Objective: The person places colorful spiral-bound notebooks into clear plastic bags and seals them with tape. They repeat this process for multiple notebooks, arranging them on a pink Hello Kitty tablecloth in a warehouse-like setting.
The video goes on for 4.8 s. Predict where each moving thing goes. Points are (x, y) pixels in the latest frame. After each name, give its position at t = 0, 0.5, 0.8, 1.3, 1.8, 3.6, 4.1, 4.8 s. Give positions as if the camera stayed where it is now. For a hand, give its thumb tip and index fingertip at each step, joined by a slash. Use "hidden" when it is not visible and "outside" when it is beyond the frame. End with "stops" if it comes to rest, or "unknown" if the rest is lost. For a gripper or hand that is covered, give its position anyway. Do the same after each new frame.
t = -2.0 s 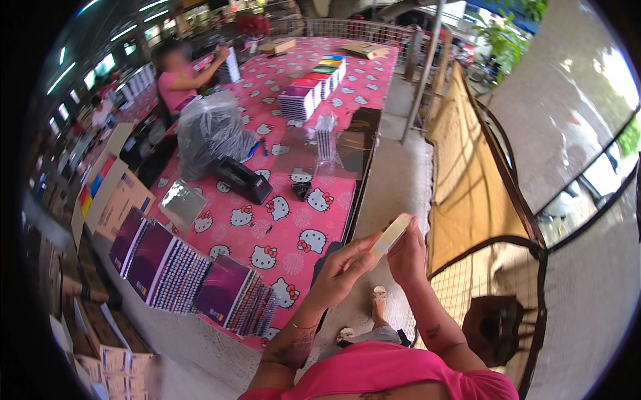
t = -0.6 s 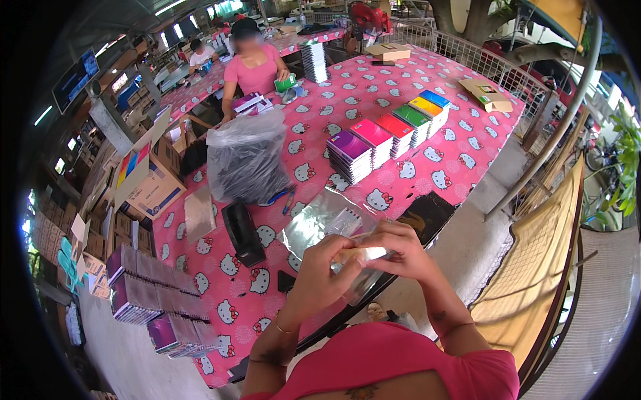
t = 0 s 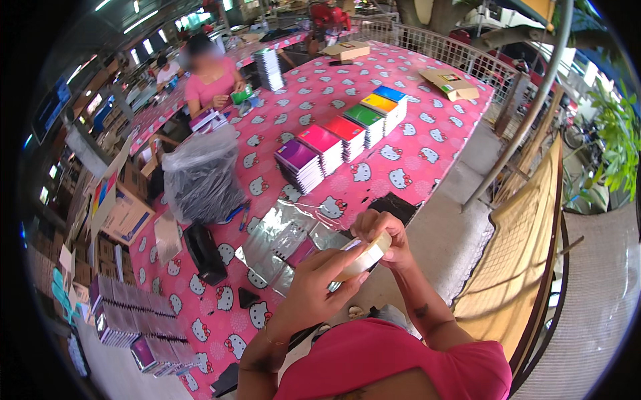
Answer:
roll of clear tape: (363, 256) (355, 247) (345, 253) (341, 251) (335, 262) (347, 270) (346, 268) (328, 273)
left hand: (362, 278)/(365, 245) (361, 271)/(355, 252) (345, 272)/(337, 255) (329, 265)/(319, 250) (317, 272)/(323, 262) (347, 290)/(345, 268) (346, 287)/(344, 262) (332, 286)/(331, 257)
right hand: (384, 256)/(372, 238) (375, 263)/(369, 243) (358, 268)/(355, 247) (357, 261)/(345, 245) (339, 276)/(342, 262) (372, 273)/(355, 257) (376, 264)/(354, 254) (339, 264)/(314, 251)

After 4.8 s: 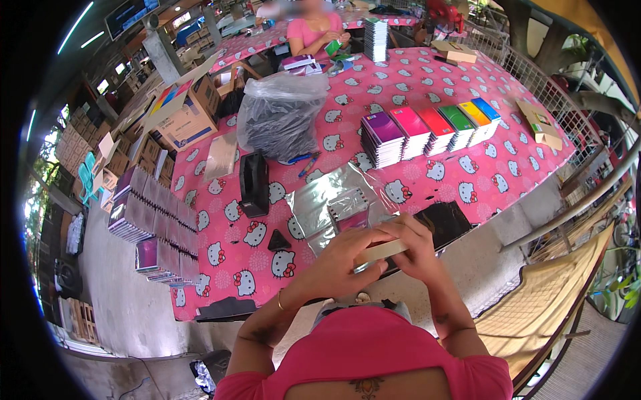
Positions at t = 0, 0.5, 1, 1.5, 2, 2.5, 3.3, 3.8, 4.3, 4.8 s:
roll of clear tape: (380, 250) (376, 250) (382, 250) (376, 241) (383, 240) (386, 239) (391, 235) (386, 234) (385, 231) (383, 225)
left hand: (379, 264)/(391, 236) (362, 255)/(371, 246) (362, 258)/(379, 244) (367, 251)/(377, 228) (366, 255)/(374, 232) (370, 258)/(379, 236) (385, 252)/(385, 232) (383, 253)/(384, 235) (380, 253)/(382, 234) (365, 239)/(373, 224)
right hand: (391, 246)/(377, 223) (387, 244)/(372, 226) (391, 247)/(380, 229) (381, 250)/(381, 235) (386, 268)/(386, 237) (385, 268)/(390, 239) (387, 256)/(391, 237) (384, 258)/(388, 239) (379, 258)/(387, 241) (381, 249)/(387, 233)

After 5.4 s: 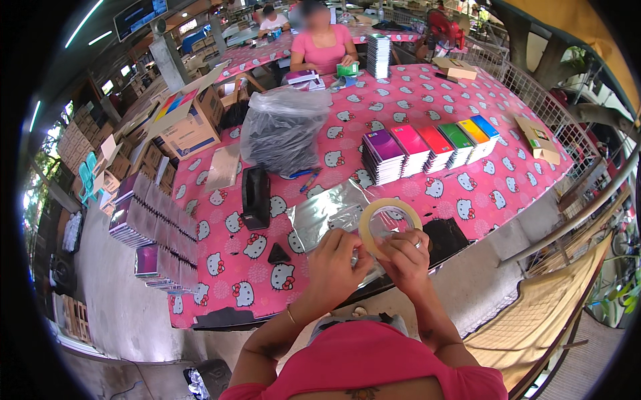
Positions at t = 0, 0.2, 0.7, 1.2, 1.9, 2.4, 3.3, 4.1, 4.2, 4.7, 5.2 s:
roll of clear tape: (390, 228) (387, 228) (385, 232) (391, 226) (351, 235) (303, 252) (295, 283) (292, 271) (292, 271) (255, 227) (249, 176)
black triangular tape spool: (278, 254) (278, 254) (278, 254) (278, 254) (278, 254) (280, 255) (282, 258) (290, 270) (291, 270) hidden hidden
left hand: (363, 251)/(359, 243) (363, 251)/(358, 236) (365, 255)/(367, 232) (367, 252)/(364, 241) (334, 257)/(330, 248) (271, 256)/(269, 255) (284, 263)/(285, 247) (304, 278)/(296, 260) (306, 279)/(297, 261) (272, 246)/(255, 220) (252, 180)/(253, 183)
right hand: (378, 255)/(379, 241) (375, 254)/(379, 240) (377, 260)/(378, 247) (379, 253)/(380, 237) (350, 258)/(349, 244) (309, 270)/(308, 257) (313, 267)/(310, 266) (318, 263)/(316, 262) (317, 264)/(316, 263) (270, 214)/(270, 214) (251, 164)/(253, 163)

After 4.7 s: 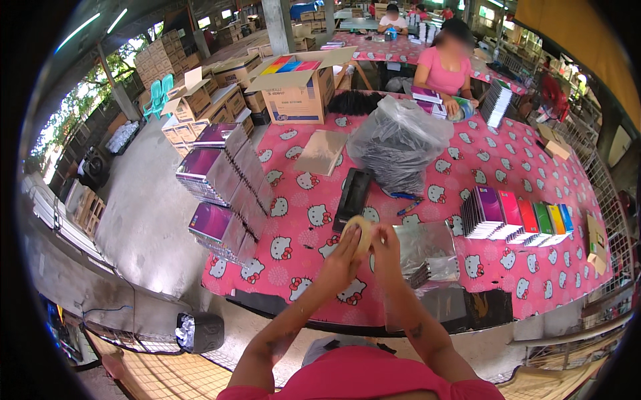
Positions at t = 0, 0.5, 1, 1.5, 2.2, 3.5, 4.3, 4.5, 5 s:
roll of clear tape: (357, 237) (360, 178) (356, 188) stops
left hand: (361, 260)/(358, 229) (362, 183)/(359, 185) (349, 204)/(346, 197) (342, 231)/(342, 233) (355, 274)/(350, 258) (263, 320)/(261, 307) (257, 306)/(237, 286) (285, 326)/(268, 307) (189, 324)/(183, 320)
right hand: (373, 229)/(371, 228) (364, 165)/(365, 164) (360, 189)/(362, 186) (348, 254)/(349, 243) (358, 268)/(345, 267) (270, 308)/(260, 309) (263, 294)/(240, 299) (277, 278)/(250, 280) (285, 288)/(274, 291)

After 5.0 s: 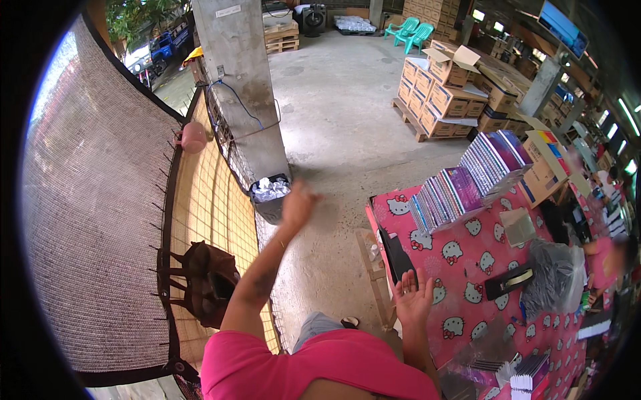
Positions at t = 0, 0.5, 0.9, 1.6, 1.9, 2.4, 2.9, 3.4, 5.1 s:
left hand: (324, 207)/(322, 198) (429, 302)/(441, 285) (492, 378)/(512, 353) (492, 372)/(503, 369) (494, 368)/(510, 353) (497, 283)/(493, 276) (484, 279)/(483, 275) (496, 365)/(498, 359) (497, 295)/(492, 284)
right hand: (435, 280)/(419, 270) (488, 354)/(479, 323) outside/(519, 396) (491, 381)/(501, 374) (493, 375)/(510, 367) (491, 374)/(503, 367) (493, 376)/(504, 369) (496, 374)/(507, 366) (484, 382)/(492, 377)

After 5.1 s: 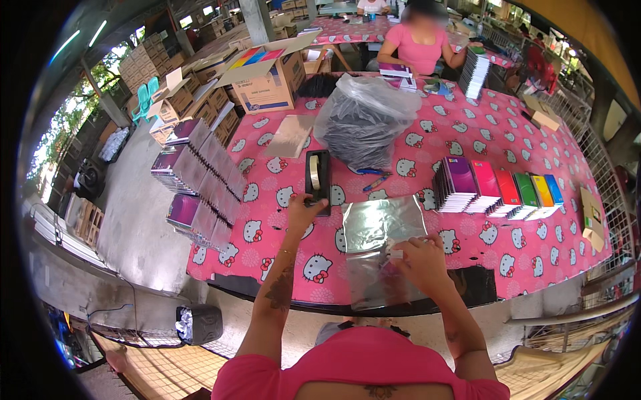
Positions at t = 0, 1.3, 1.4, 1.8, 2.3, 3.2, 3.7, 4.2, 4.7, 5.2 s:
spiral notebooks in clear plastic bag: (399, 260) (403, 250) (406, 249) (403, 256) (396, 249) (402, 244) (400, 249) (400, 249) (395, 247) (405, 250)
left hand: (320, 198)/(310, 197) (390, 239)/(396, 235) (392, 239)/(398, 236) (406, 245)/(408, 233) (392, 242)/(395, 223) (395, 236)/(394, 223) (311, 190)/(310, 193) (329, 202)/(325, 201) (390, 234)/(388, 233) (405, 260)/(391, 222)
right hand: (394, 265)/(399, 251) (429, 219)/(430, 205) (448, 231)/(453, 218) (402, 273)/(400, 254) (406, 237)/(402, 224) (407, 241)/(416, 221) (405, 243)/(410, 227) (405, 243)/(411, 228) (405, 242)/(411, 226) (420, 240)/(413, 229)

